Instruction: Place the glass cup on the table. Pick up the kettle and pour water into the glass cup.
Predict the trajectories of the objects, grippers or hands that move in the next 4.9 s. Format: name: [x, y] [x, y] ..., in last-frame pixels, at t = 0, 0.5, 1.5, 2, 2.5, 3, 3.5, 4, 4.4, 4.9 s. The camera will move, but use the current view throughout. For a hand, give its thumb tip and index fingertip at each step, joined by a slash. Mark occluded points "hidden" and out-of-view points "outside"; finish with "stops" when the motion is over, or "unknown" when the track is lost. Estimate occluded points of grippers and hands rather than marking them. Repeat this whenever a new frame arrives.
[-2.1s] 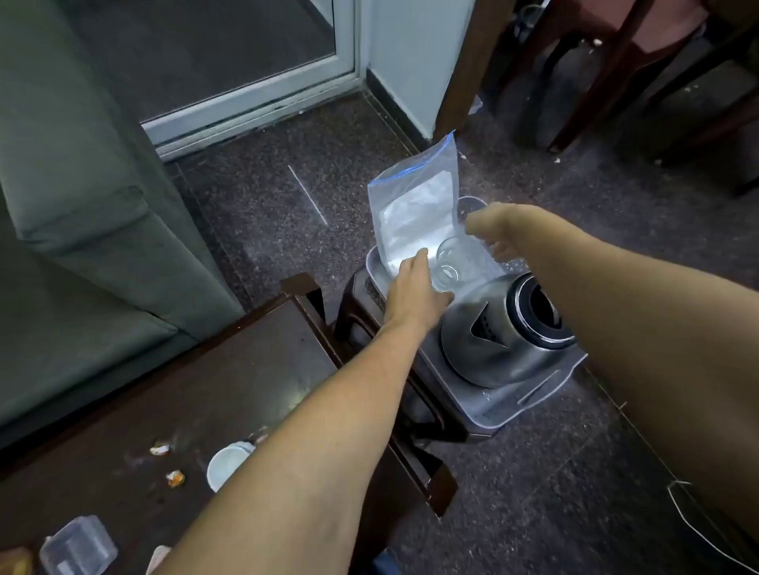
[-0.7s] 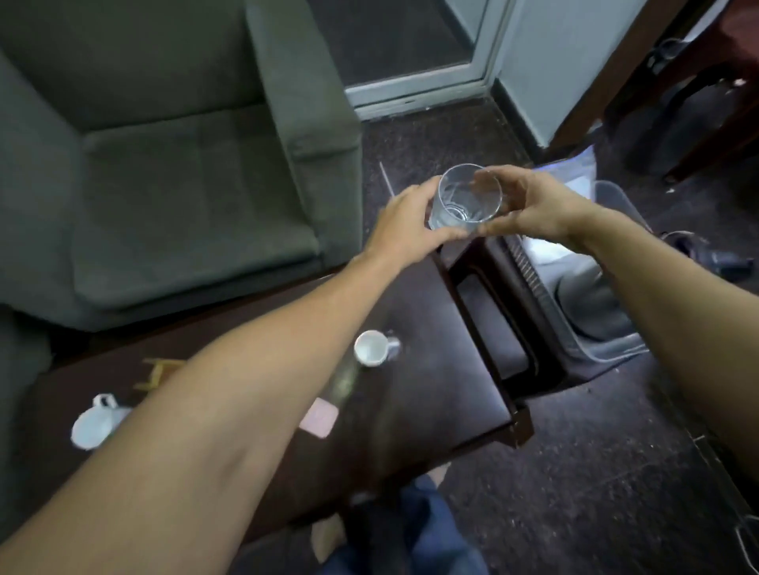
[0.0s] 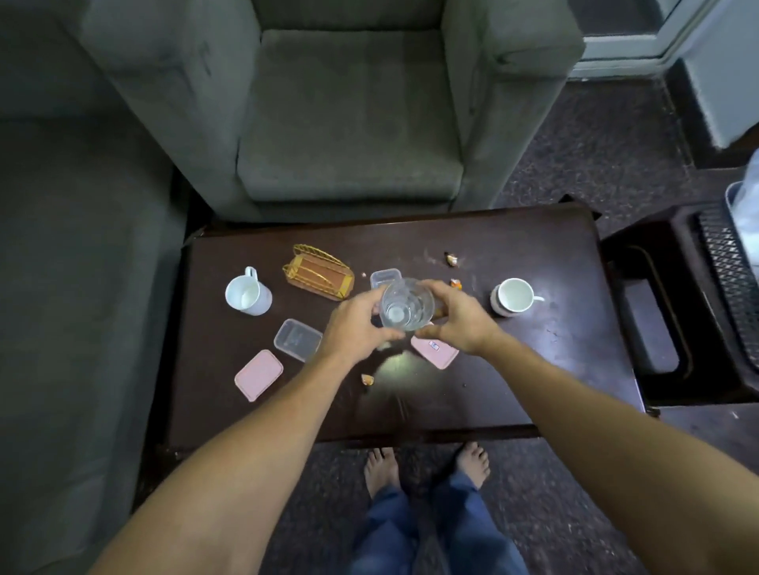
clear glass cup: [406, 305] [384, 330] [378, 324] stops
steel kettle with black handle: outside outside outside outside outside outside outside outside outside [600, 237]
left hand: [407, 338]/[398, 286] [383, 359]/[374, 313] [579, 234]/[573, 214] outside outside outside outside outside outside [575, 246]/[545, 196]
right hand: [419, 340]/[415, 291] [391, 356]/[389, 311] [585, 248]/[582, 269] outside outside outside outside outside outside [698, 234]/[704, 287]

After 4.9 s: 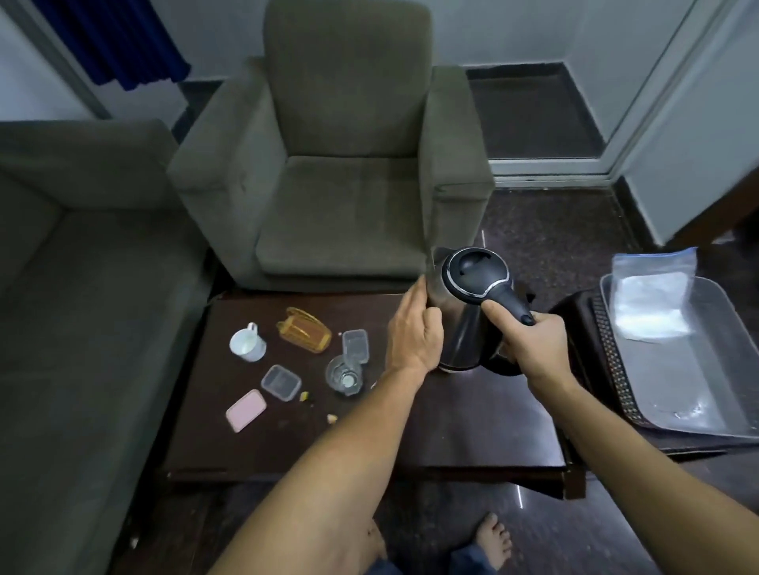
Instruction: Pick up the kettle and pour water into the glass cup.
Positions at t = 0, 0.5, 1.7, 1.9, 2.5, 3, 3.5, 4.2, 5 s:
steel kettle with black handle: [467, 308] [384, 357] [386, 416] [386, 415] [390, 415] stops
left hand: [427, 311]/[422, 281] [338, 365]/[337, 340] [344, 426]/[353, 415] [343, 426]/[356, 418] stops
right hand: [486, 305]/[506, 339] [381, 356]/[415, 380] [357, 391]/[383, 412] [353, 388]/[381, 409] [348, 380]/[379, 403] stops

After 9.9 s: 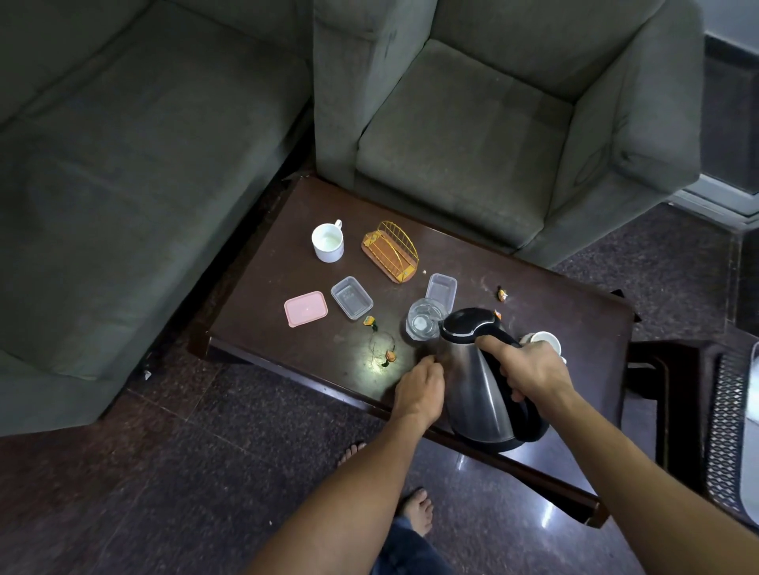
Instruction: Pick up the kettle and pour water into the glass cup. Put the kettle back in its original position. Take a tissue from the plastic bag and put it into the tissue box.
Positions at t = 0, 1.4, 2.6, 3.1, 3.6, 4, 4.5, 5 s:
steel kettle with black handle: [480, 379] outside outside outside stops
left hand: [433, 367]/[445, 369] outside outside outside outside outside outside outside
right hand: [480, 339]/[502, 374] outside outside outside outside outside outside outside

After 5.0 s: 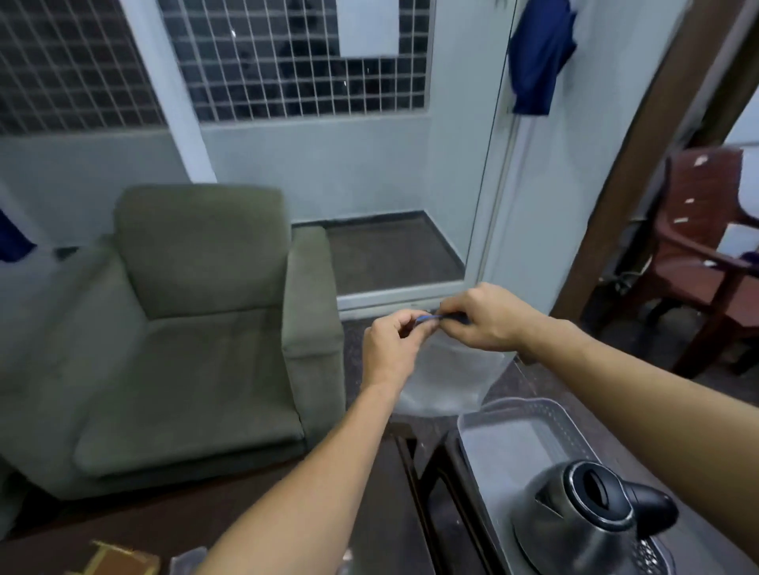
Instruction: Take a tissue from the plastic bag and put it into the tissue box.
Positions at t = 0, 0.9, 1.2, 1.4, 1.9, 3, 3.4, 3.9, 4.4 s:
clear zip bag with blue seal: [451, 370] hidden hidden hidden hidden outside hidden hidden hidden
white paper tissues: [451, 378] hidden hidden hidden hidden outside outside outside hidden
left hand: [434, 325]/[433, 323] outside outside outside outside outside outside outside outside
right hand: [446, 322]/[449, 328] outside outside outside outside outside outside outside outside

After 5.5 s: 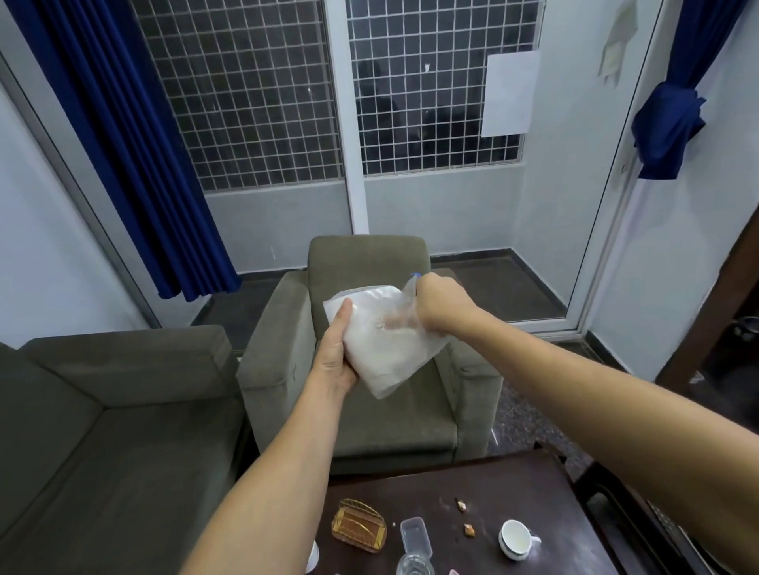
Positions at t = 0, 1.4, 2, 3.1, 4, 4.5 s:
clear zip bag with blue seal: [385, 336] [490, 430] [541, 477] [529, 494] stops
white paper tissues: [383, 339] [543, 325] [602, 445] [444, 384] [330, 362] [340, 380]
left hand: [356, 299]/[374, 308] [439, 404]/[440, 417] [520, 449]/[522, 458] [432, 375]/[425, 370] [288, 359]/[298, 356] [306, 361]/[306, 373]
right hand: [412, 309]/[422, 311] [563, 310]/[558, 316] [614, 435]/[614, 439] [461, 387]/[459, 388] [369, 355]/[355, 352] [368, 359]/[369, 362]

